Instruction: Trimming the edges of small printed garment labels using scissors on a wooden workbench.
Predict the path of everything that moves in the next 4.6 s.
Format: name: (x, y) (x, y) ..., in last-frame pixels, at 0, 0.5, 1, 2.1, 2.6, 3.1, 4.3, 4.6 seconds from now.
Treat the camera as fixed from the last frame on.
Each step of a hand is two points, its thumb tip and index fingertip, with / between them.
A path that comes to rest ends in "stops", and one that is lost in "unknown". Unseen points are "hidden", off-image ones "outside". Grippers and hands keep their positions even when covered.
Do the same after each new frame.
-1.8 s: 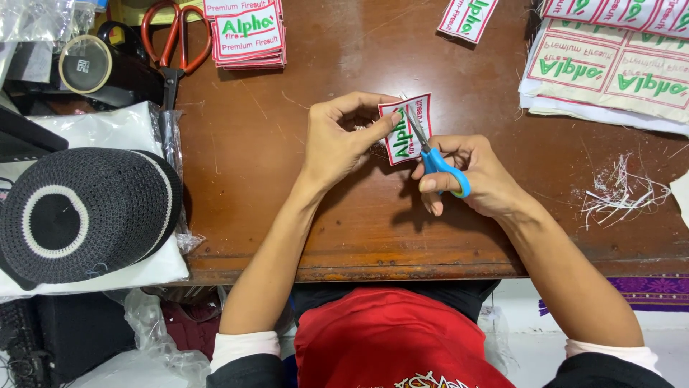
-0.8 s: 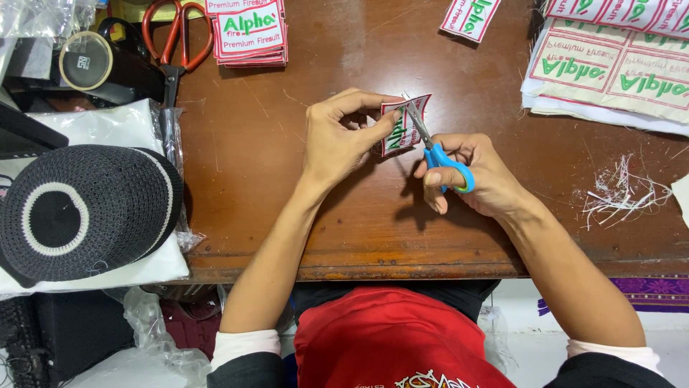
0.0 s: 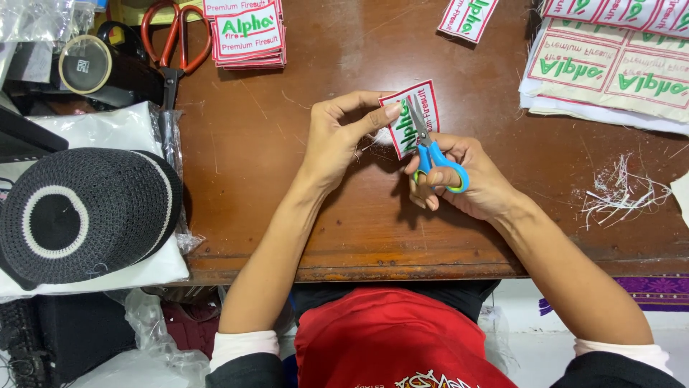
small blue-handled scissors: (428, 149) (427, 150) (420, 164) (432, 151) (430, 150) (424, 152) stops
left hand: (404, 109)/(401, 97) (402, 109)/(404, 102) (404, 108)/(404, 98) (402, 108)/(398, 93) (397, 111)/(394, 96) (403, 111)/(401, 98) (396, 103)/(394, 105) (392, 101)/(392, 101)
right hand: (423, 178)/(412, 167) (419, 185)/(407, 169) (407, 202)/(413, 182) (417, 181)/(423, 172) (414, 180)/(420, 170) (406, 185)/(411, 166) (402, 189)/(411, 164) (393, 175)/(417, 153)

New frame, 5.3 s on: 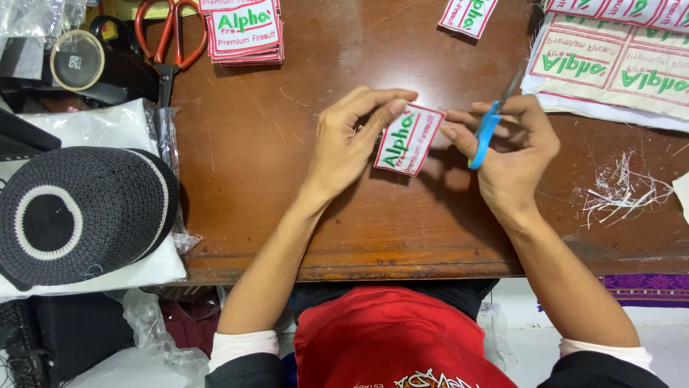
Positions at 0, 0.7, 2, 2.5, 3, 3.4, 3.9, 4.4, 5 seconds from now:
white Alpha label with red border: (409, 139) (424, 133) (406, 131) (406, 131) (411, 139) (418, 134) (417, 135) (405, 126) (402, 127)
small blue-handled scissors: (493, 116) (473, 137) (439, 150) (439, 154) (498, 111) (480, 130) (481, 121) (441, 152) (440, 150)
left hand: (403, 104)/(411, 96) (431, 132)/(425, 123) (398, 111)/(397, 104) (394, 110)/(394, 103) (407, 120)/(407, 120) (428, 136)/(423, 127) (418, 124)/(417, 123) (402, 115)/(401, 106) (398, 113)/(401, 108)
right hand: (448, 125)/(482, 106) (438, 128)/(477, 121) (423, 185)/(432, 177) (424, 191)/(432, 180) (450, 131)/(491, 119) (444, 131)/(481, 124) (440, 133)/(479, 119) (427, 192)/(437, 180) (426, 184)/(437, 176)

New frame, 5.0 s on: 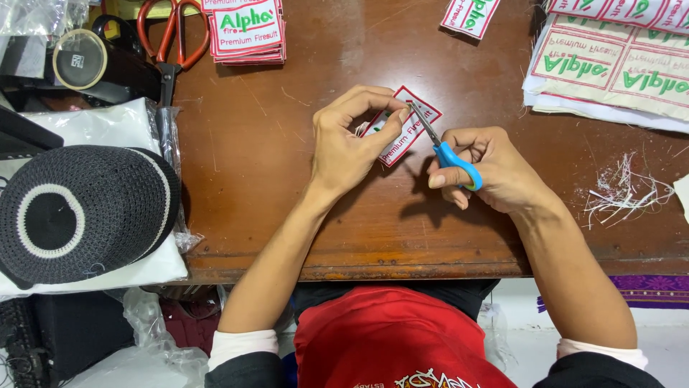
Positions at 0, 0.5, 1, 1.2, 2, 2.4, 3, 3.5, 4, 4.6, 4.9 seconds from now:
white Alpha label with red border: (405, 127) (403, 127) (422, 127) (417, 131) (418, 131) (401, 116) (398, 117) (397, 115) (414, 127) (424, 123) (430, 113)
small blue-handled scissors: (442, 150) (482, 116) (497, 101) (490, 105) (486, 113) (462, 145) (443, 148) (440, 149) (478, 110) (488, 101) (497, 99)
left hand: (401, 113)/(404, 108) (399, 112)/(399, 105) (371, 105)/(373, 113) (376, 112)/(384, 79) (423, 132)/(425, 126) (404, 113)/(404, 106) (405, 113)/(405, 105) (402, 110)/(402, 104) (414, 123)/(416, 116) (406, 123)/(409, 118) (369, 124)/(368, 89)
right hand: (428, 184)/(439, 176) (443, 137)/(466, 123) (452, 115)/(485, 103) (446, 119)/(481, 108) (448, 120)/(478, 114) (433, 175)/(447, 157) (426, 180)/(433, 171) (421, 184)/(432, 173) (438, 128)/(467, 116) (446, 120)/(477, 108) (453, 113)/(486, 104)

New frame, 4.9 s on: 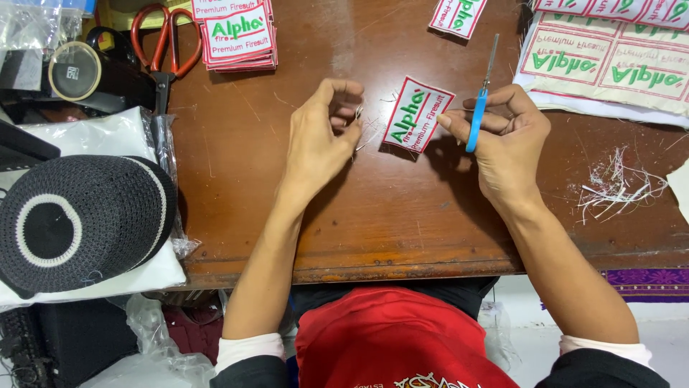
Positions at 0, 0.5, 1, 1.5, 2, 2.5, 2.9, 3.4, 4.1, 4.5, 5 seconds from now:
white Alpha label with red border: (418, 114) (393, 141) (387, 157) (395, 154) (386, 115) (391, 119) (391, 119) (399, 111) (399, 104) (415, 104) (419, 98)
small blue-handled scissors: (482, 98) (452, 118) (438, 131) (449, 123) (423, 157) (420, 155) stops
left hand: (358, 127)/(356, 92) (422, 127)/(410, 79) (364, 114)/(370, 120) (395, 155)/(400, 121) (385, 125)/(381, 93) (386, 120)/(387, 101) (385, 118)/(389, 102) (380, 108)/(387, 100) (382, 112)/(391, 104) (386, 108)/(390, 99) (388, 109)/(393, 99)
right hand: (440, 113)/(472, 103) (417, 138)/(442, 122) (410, 154)/(429, 137) (417, 145)/(439, 127) (410, 192)/(421, 181) (408, 186)/(418, 182) (407, 186)/(417, 181) (407, 179)/(407, 171) (416, 178)/(408, 171) (406, 190)/(400, 167) (407, 184)/(405, 170)

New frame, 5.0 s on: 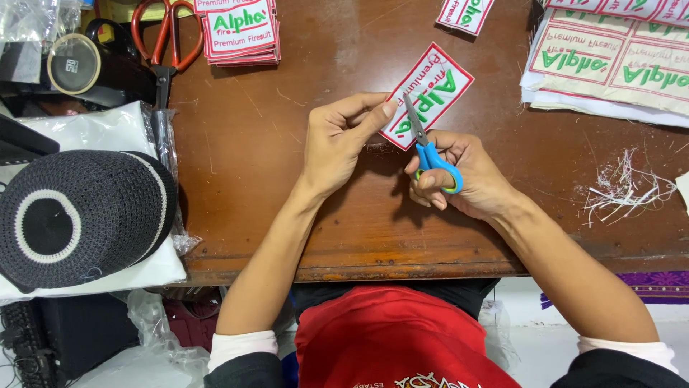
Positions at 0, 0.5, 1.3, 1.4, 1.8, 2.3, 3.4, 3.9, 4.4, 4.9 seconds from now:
white Alpha label with red border: (426, 96) (414, 96) (435, 133) (434, 134) (433, 132) (430, 131) (415, 118) (412, 116) (413, 115) (403, 99)
small blue-handled scissors: (426, 150) (453, 134) (483, 111) (478, 114) (478, 116) (469, 131) (487, 138) (427, 152) (428, 149) (436, 151)
left hand: (394, 107)/(399, 96) (389, 99)/(393, 89) (422, 132)/(424, 119) (426, 132)/(423, 122) (414, 123)/(411, 121) (422, 131)/(418, 117) (397, 113)/(397, 107) (391, 108)/(391, 101) (391, 108)/(391, 100) (381, 102)/(378, 91)
right hand: (412, 184)/(410, 169) (417, 157)/(434, 139) (434, 123)/(472, 111) (437, 121)/(472, 107) (438, 121)/(476, 107) (437, 128)/(476, 113) (453, 168)/(480, 147) (413, 186)/(420, 177) (412, 182)/(418, 174) (416, 185)/(426, 168)

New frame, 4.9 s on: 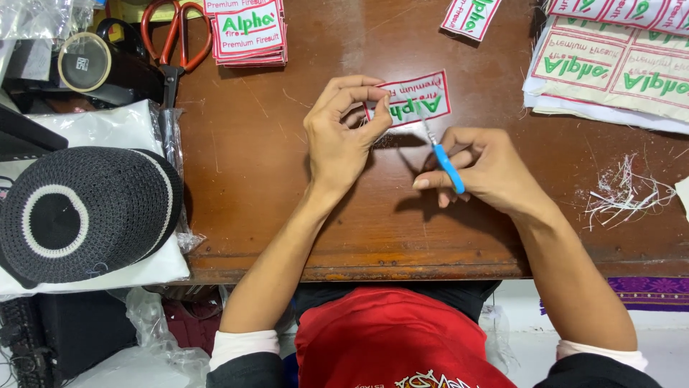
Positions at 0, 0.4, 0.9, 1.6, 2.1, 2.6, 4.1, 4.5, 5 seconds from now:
white Alpha label with red border: (409, 101) (425, 114) (438, 110) (422, 112) (435, 121) (441, 124) (436, 127) (425, 120) (417, 109)
small blue-handled scissors: (440, 153) (489, 107) (499, 100) (476, 112) (475, 117) (476, 120) (460, 127) (469, 121) (435, 152)
left hand: (387, 103)/(385, 93) (403, 119)/(400, 109) (371, 141)/(371, 118) (413, 130)/(397, 77) (423, 127)/(418, 109) (424, 128)/(422, 109) (423, 123)/(423, 123) (406, 119)/(404, 114) (396, 106)/(399, 106)
right hand: (420, 185)/(431, 170) (446, 121)/(461, 111) (459, 111)/(472, 113) (434, 127)/(447, 117) (443, 134)/(451, 131) (443, 136)/(449, 138) (437, 141)/(443, 141) (432, 140)/(443, 133) (421, 178)/(423, 180)

